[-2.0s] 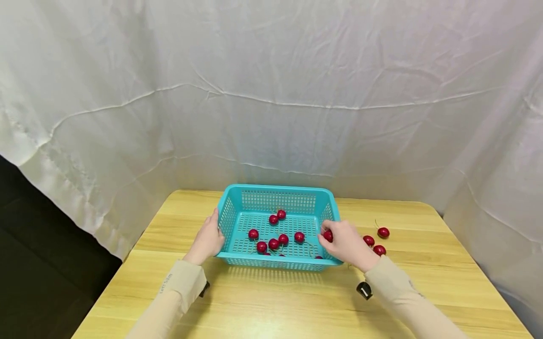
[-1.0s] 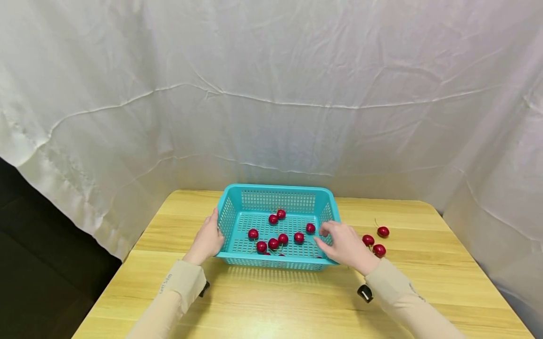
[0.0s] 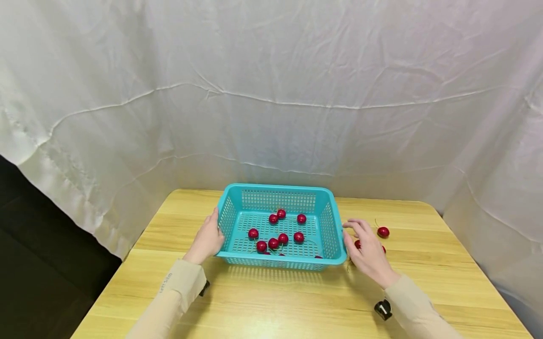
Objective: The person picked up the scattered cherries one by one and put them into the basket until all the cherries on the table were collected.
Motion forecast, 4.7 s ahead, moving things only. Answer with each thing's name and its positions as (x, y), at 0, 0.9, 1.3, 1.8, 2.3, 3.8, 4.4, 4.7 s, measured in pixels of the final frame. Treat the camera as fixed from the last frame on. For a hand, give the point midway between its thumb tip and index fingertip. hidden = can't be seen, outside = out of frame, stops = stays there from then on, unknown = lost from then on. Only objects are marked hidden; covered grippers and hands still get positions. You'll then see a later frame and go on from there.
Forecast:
red cherry: (384, 250) (384, 250) (384, 250) (378, 250) (377, 250) (379, 263) (379, 263) (376, 260)
right hand: (345, 230) (369, 238) (373, 247) (371, 257) (369, 259) (377, 270) (376, 264) (373, 259)

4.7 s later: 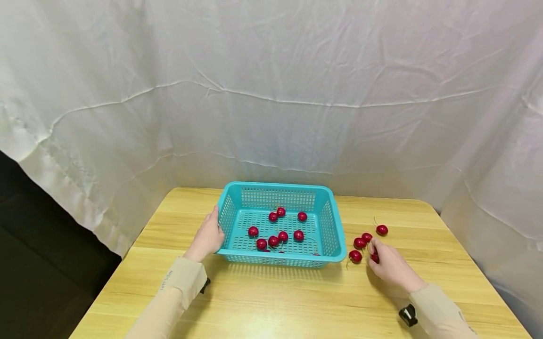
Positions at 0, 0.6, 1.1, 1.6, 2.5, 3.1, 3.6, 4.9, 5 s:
red cherry: (375, 257) (364, 245) (352, 231) (330, 230) (310, 244) (309, 239) stops
right hand: (372, 257) (358, 246) (343, 233) (322, 234) (312, 237) (314, 236) (331, 234) (371, 226) (373, 226)

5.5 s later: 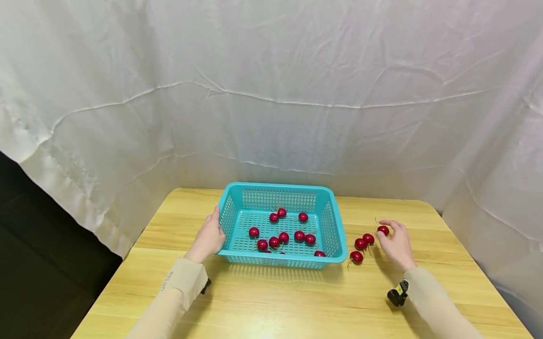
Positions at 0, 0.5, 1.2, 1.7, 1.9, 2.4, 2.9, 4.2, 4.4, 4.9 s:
red cherry: (383, 231) (384, 229) (386, 235) (387, 240) (388, 241) (388, 249) (387, 257) (377, 252) (374, 247) (359, 235)
right hand: (381, 227) (379, 221) (373, 227) (379, 234) (380, 237) (383, 247) (381, 259) (371, 255) (368, 250) (353, 238)

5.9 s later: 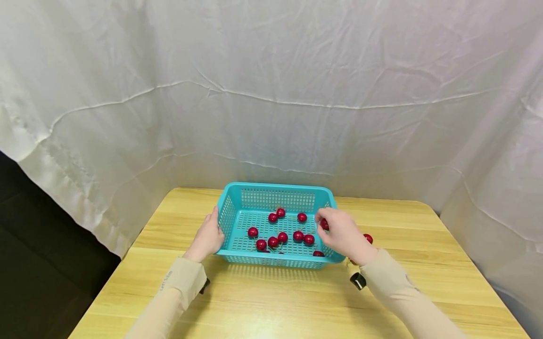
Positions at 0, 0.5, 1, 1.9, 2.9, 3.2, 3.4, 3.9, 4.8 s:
red cherry: (325, 224) (317, 231) (319, 242) (314, 250) stops
right hand: (319, 226) (311, 232) (313, 237) (314, 238) (335, 234) (351, 232) (362, 230) (361, 243) (350, 259)

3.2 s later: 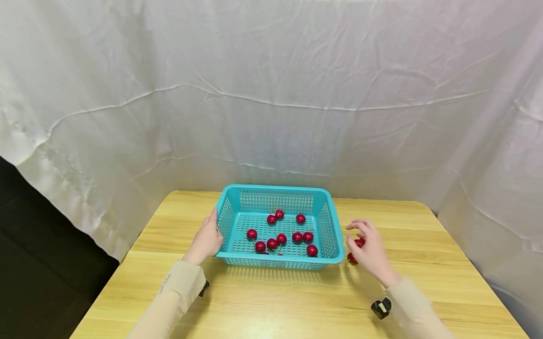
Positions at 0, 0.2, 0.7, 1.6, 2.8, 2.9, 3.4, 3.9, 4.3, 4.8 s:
red cherry: (353, 258) (353, 258) (353, 258) (353, 258) (366, 270) (367, 271) (369, 272) (369, 271) (369, 266) (365, 252)
right hand: (349, 233) (360, 231) (359, 244) (349, 260) (363, 273) (363, 274) (366, 277) (364, 275) (363, 268) (358, 254)

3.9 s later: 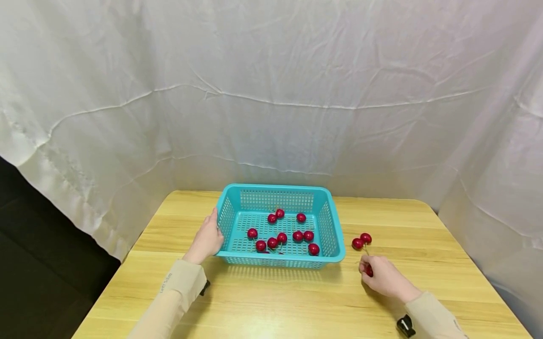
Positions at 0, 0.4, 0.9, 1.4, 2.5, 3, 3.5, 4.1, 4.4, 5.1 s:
red cherry: (369, 269) (369, 264) (366, 250) (348, 238) (317, 216) (311, 220) (307, 228) (300, 251) stops
right hand: (364, 273) (363, 267) (358, 252) (339, 240) (304, 220) (301, 223) (302, 227) (304, 229) (305, 230) (313, 234)

